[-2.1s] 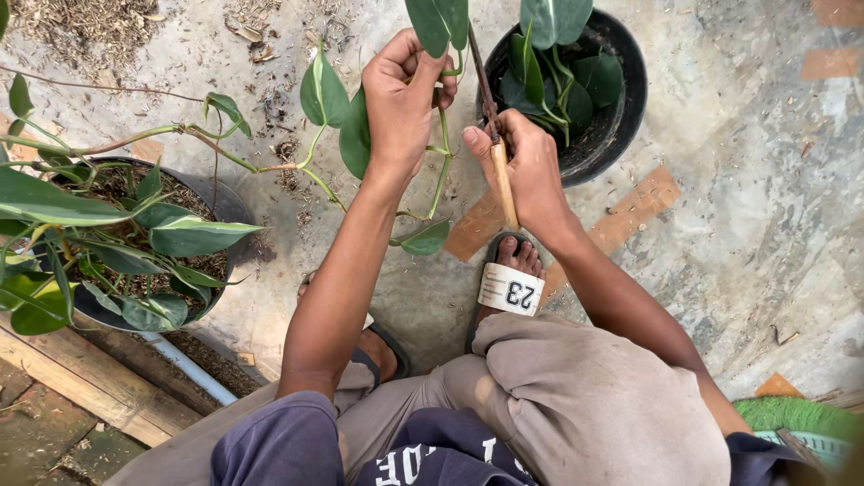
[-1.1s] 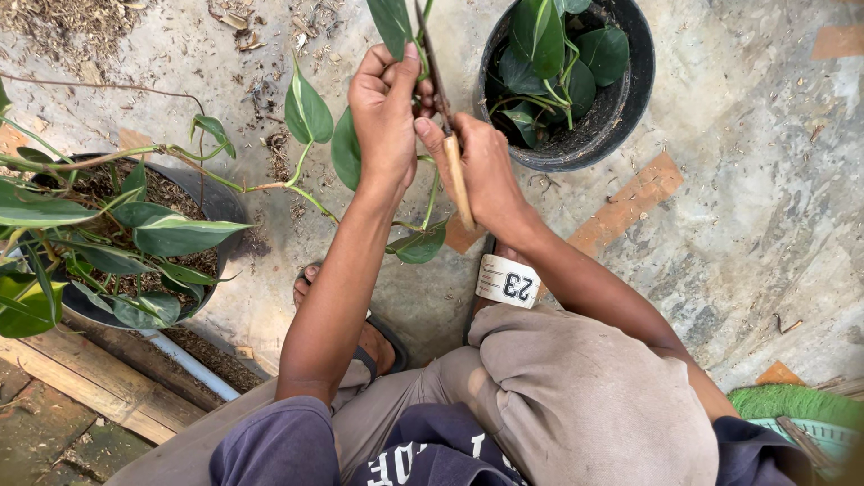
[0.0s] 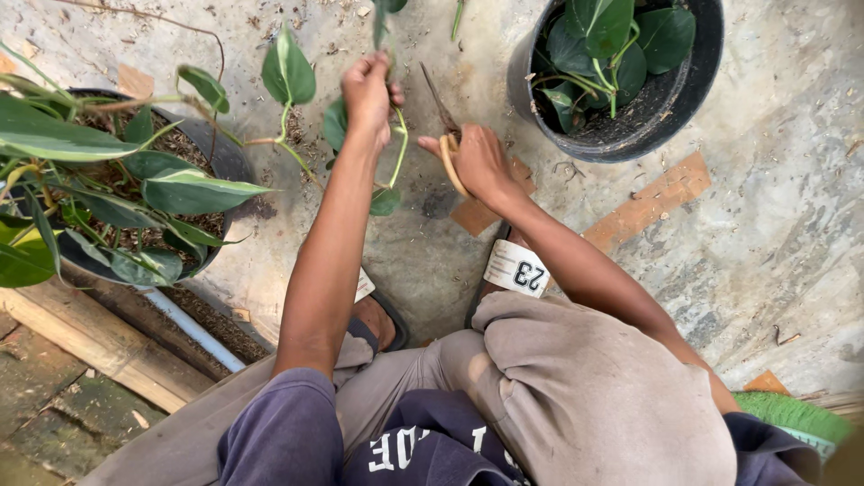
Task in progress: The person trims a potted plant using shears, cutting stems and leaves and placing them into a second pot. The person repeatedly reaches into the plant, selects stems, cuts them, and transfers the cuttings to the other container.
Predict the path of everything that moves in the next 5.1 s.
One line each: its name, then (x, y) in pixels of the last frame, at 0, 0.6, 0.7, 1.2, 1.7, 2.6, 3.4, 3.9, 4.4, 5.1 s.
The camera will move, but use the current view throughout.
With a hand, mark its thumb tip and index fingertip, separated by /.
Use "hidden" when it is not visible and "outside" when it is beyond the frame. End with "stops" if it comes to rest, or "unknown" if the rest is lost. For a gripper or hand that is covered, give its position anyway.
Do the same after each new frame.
rusty shears with tan handle: (450, 128) (467, 145) stops
long trailing philodendron vine: (279, 142) (282, 124) (289, 128) (295, 119) (309, 127) (310, 129) (300, 107) (323, 111) (313, 102) (314, 122)
cutting with white-striped leaf: (458, 19) (458, 19) outside (446, 14) (569, 42) (760, 84) (611, 110) (564, 149) stops
forked cutting with broad green leaves: hidden hidden hidden hidden (578, 45) (593, 36) (616, 67) (642, 55) outside outside
left hand: (387, 51)/(394, 53) (376, 23)/(390, 18) (385, 28)/(399, 24) outside (521, 22)/(538, 11) (522, 34)/(536, 13) (532, 42)/(547, 30) (571, 55)/(587, 48) (528, 34)/(534, 48) (473, 6)/(443, 22)
right hand: (423, 143)/(463, 156) (438, 23)/(472, 3) outside (442, 43)/(449, 39) (514, 40)/(516, 23) (680, 78)/(660, 84) (639, 97)/(641, 94) (600, 51)/(608, 39) outside/(638, 6) (461, 77)/(477, 26)

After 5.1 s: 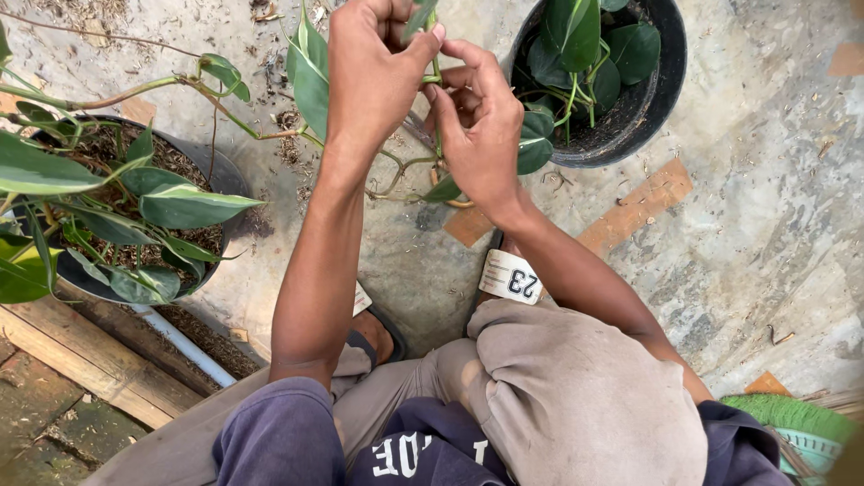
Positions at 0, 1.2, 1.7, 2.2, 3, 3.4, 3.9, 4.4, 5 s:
rusty shears with tan handle: (432, 149) (445, 157) (455, 163) (440, 167) (438, 171) (431, 172) (432, 186) (454, 174) (454, 174)
long trailing philodendron vine: (300, 132) (267, 145) (257, 154) (272, 152) (281, 152) (279, 144) (241, 82) (275, 82) (247, 58)
forked cutting with broad green leaves: (425, 20) hidden (402, 30) (425, 34) (443, 43) (446, 55) (413, 47) (500, 77) (590, 61)
left hand: (440, 27)/(414, 42) outside/(375, 6) (370, 29)/(368, 32) (386, 49)/(381, 44) (391, 61)/(387, 55) (386, 71)/(389, 73) (372, 51)/(367, 56) (438, 104)/(438, 98) (339, 61)/(325, 50)
right hand: (432, 89)/(444, 44) (471, 188)/(468, 162) (444, 199)/(464, 186) (432, 197)/(465, 188) (436, 184)/(464, 196) (430, 188)/(459, 201) (430, 211)/(459, 208) (439, 147)/(433, 144) (527, 136)/(557, 173)

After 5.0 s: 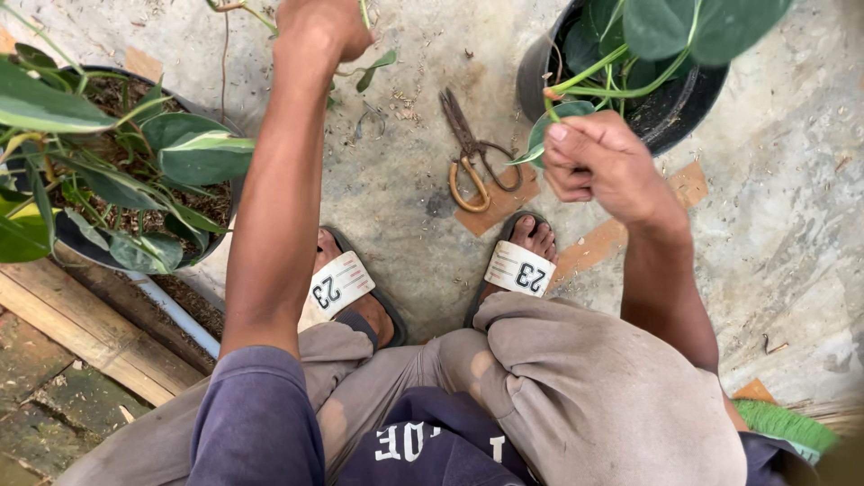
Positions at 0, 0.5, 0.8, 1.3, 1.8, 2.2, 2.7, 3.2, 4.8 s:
long trailing philodendron vine: (263, 19) (262, 29) (283, 41) (283, 41) (283, 41) (283, 41) (283, 41) (283, 41) hidden
forked cutting with broad green leaves: (635, 47) (659, 45) (638, 53) (635, 60) (629, 55) (628, 55) (609, 31) (617, 32) (611, 51)
left hand: (358, 31)/(344, 18) (363, 64)/(355, 54) (519, 72)/(515, 37) (593, 94)/(603, 76) (607, 79)/(617, 52) (603, 79)/(612, 68) (601, 56)/(600, 43) (601, 52)/(603, 38) unknown
right hand: (559, 124)/(585, 165) (625, 95)/(643, 128) (607, 110)/(638, 143) (595, 114)/(606, 142) (620, 88)/(610, 91) (632, 82)/(613, 87) (625, 56)/(641, 33) (604, 60)/(613, 51) (608, 102)/(624, 85)

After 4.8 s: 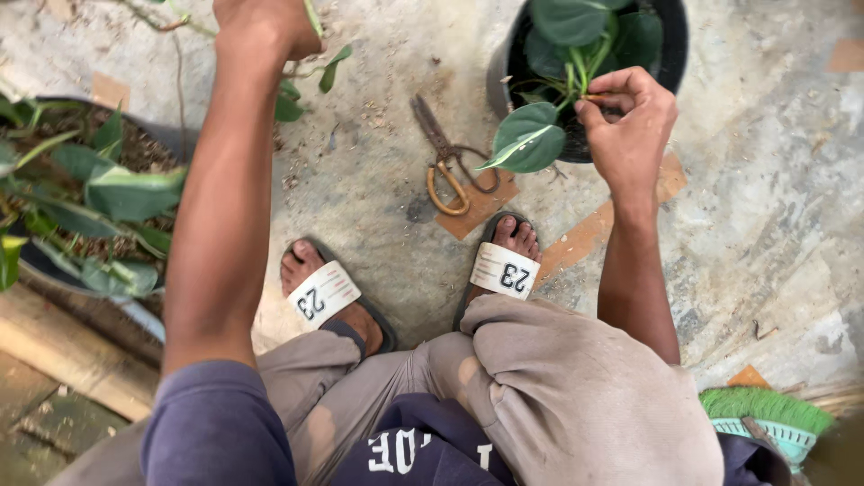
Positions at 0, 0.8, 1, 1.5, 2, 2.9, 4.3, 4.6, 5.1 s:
long trailing philodendron vine: hidden (304, 83) (308, 80) (286, 50) (478, 16) (461, 9) (340, 21) (334, 21) (301, 1)
long-stemmed green leaf cutting: hidden hidden hidden (542, 7) (600, 1) (552, 45) (576, 4) (538, 7) hidden
right hand: (581, 102)/(595, 84) (500, 27)/(504, 33) (505, 57)/(512, 35) (527, 15)/(533, 11) (522, 26)/(530, 13) (491, 67)/(476, 40) outside outside (480, 113)/(480, 85)

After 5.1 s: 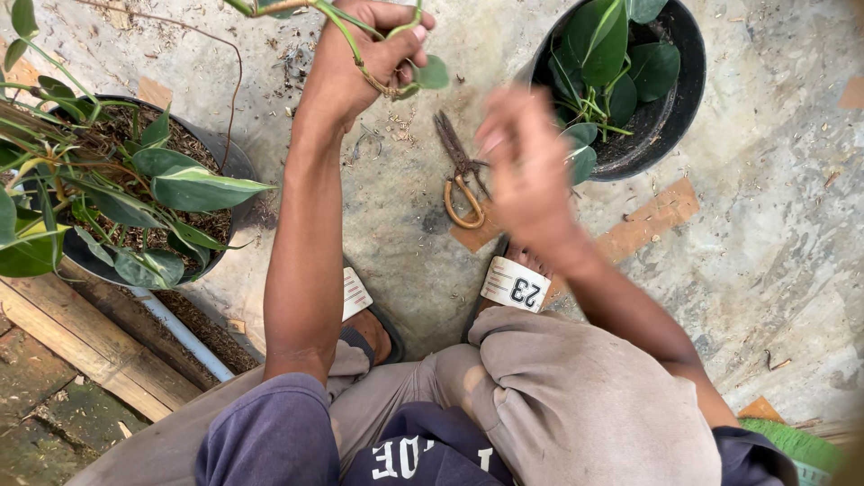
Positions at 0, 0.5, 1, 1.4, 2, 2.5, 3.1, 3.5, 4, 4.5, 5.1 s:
rusty shears with tan handle: (463, 166) (466, 167) (472, 156) (464, 124) (461, 133) (455, 137) (455, 134) (456, 134) (455, 141) (455, 140) (446, 142)
long trailing philodendron vine: (337, 22) (346, 21) (331, 42) (351, 47) (361, 49) (356, 53) (356, 54) (352, 57) (356, 53) (358, 52) (349, 49)
long-stemmed green leaf cutting: hidden hidden hidden (418, 39) (447, 39) (449, 40) (449, 41) (451, 46) (443, 45) (445, 45) (424, 41)
left hand: (427, 29)/(439, 27) (433, 27)/(434, 21) (399, 9)/(401, 19) (428, 49)/(430, 36) (440, 64)/(439, 56) (433, 64)/(435, 62) (410, 43)/(427, 65) (415, 63)/(420, 73) (418, 58)/(418, 53) (423, 54)/(422, 49) (427, 61)/(425, 58)
right hand: (499, 131)/(500, 105) (470, 203)/(482, 174) (448, 186)/(467, 183) (441, 146)/(469, 153) (446, 140)/(459, 161) (442, 142)/(456, 173) (442, 138)/(454, 171) (442, 139)/(454, 171) (444, 145)/(452, 172) (443, 145)/(451, 174) (432, 143)/(439, 179)

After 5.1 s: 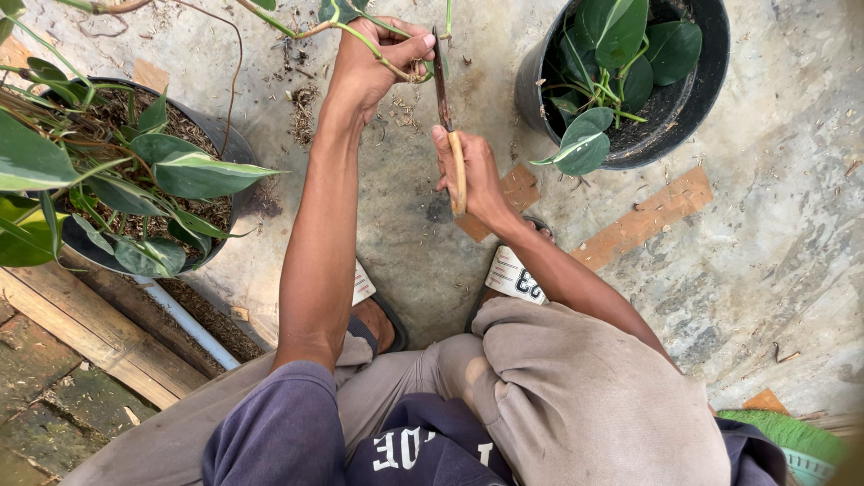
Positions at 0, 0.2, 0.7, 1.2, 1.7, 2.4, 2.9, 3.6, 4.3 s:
rusty shears with tan handle: (447, 124) (434, 130) (448, 137) (459, 134) (459, 134) (459, 134) (459, 134) (459, 134) (467, 133)
long trailing philodendron vine: (348, 30) (336, 39) (320, 33) (317, 37) (339, 18) (411, 19) (475, 13) (311, 0) hidden
long-stemmed green leaf cutting: (448, 16) (448, 16) (448, 16) (448, 16) (440, 7) (635, 38) stops
left hand: (429, 42)/(427, 40) (418, 58)/(416, 58) (380, 51)/(379, 52) (361, 42)/(374, 33) (318, 20)/(334, 3) (378, 4)/outside outside outside outside
right hand: (435, 129)/(442, 166) (423, 139)/(431, 176) (434, 154)/(459, 172) (428, 50)/(459, 65) outside (662, 86)/(670, 77) (482, 55)/(470, 43) outside (470, 166)/(473, 157)

